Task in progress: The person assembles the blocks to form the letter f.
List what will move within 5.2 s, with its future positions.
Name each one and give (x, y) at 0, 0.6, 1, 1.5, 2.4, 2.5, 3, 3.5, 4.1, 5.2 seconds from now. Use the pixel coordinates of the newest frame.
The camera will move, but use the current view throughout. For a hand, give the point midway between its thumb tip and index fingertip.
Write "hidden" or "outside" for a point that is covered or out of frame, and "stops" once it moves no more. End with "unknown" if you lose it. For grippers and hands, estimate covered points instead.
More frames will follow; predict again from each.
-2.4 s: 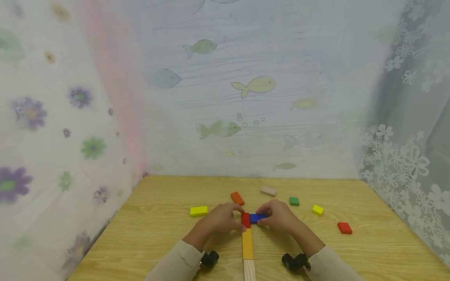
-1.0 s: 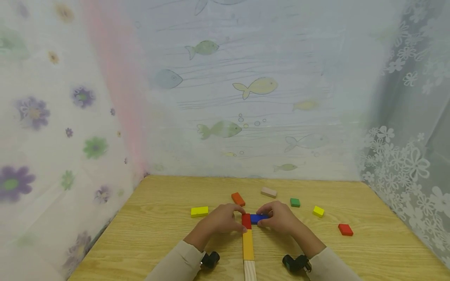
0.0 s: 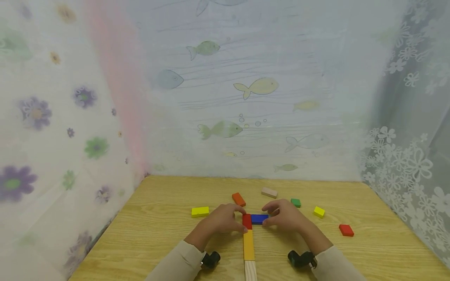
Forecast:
left hand: (245, 224) (245, 223) (245, 223) (245, 223) (220, 205) (213, 204) (200, 210) (197, 213) stops

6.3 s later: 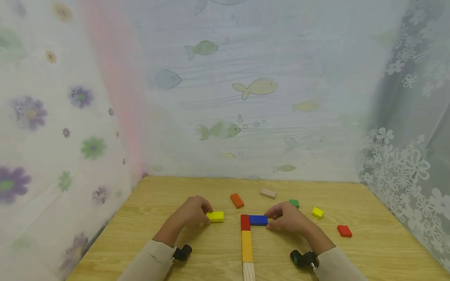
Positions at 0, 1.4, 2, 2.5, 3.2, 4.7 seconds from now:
long bright yellow block: (215, 217) (224, 218) (229, 218) stops
left hand: (210, 218) (218, 219) (224, 219) stops

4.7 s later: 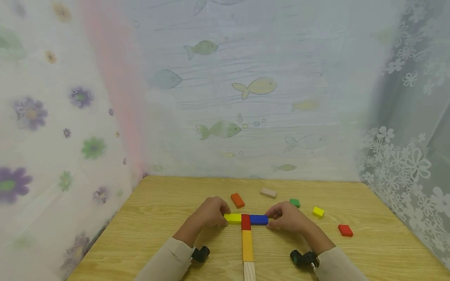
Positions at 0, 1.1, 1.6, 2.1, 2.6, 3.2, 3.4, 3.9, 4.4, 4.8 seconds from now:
right hand: (264, 221) (263, 221) (263, 218) (258, 207) (249, 202) (241, 206) (241, 206) (241, 206) (238, 199) (238, 200)

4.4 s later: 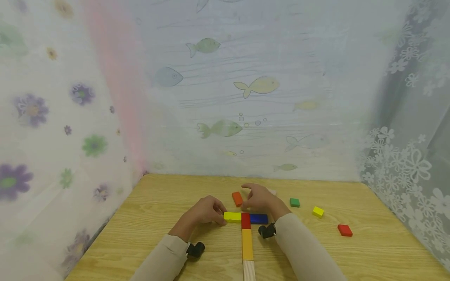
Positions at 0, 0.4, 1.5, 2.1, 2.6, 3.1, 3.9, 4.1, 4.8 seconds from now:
red-orange rectangular block: (238, 199) (238, 199) (240, 198) (243, 197) (245, 196) (248, 198) (245, 203) stops
right hand: (238, 197) (238, 199) (239, 200) (242, 198) (245, 198) (247, 199) (245, 203) stops

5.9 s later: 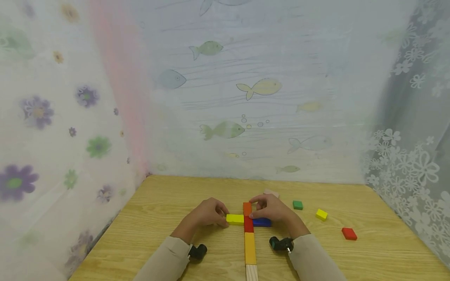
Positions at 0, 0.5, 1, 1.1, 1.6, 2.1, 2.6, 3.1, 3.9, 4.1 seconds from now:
right hand: (248, 209) (247, 208) (249, 208) (249, 208) (249, 208) (250, 209) (249, 208) (249, 207) (261, 195) (266, 191)

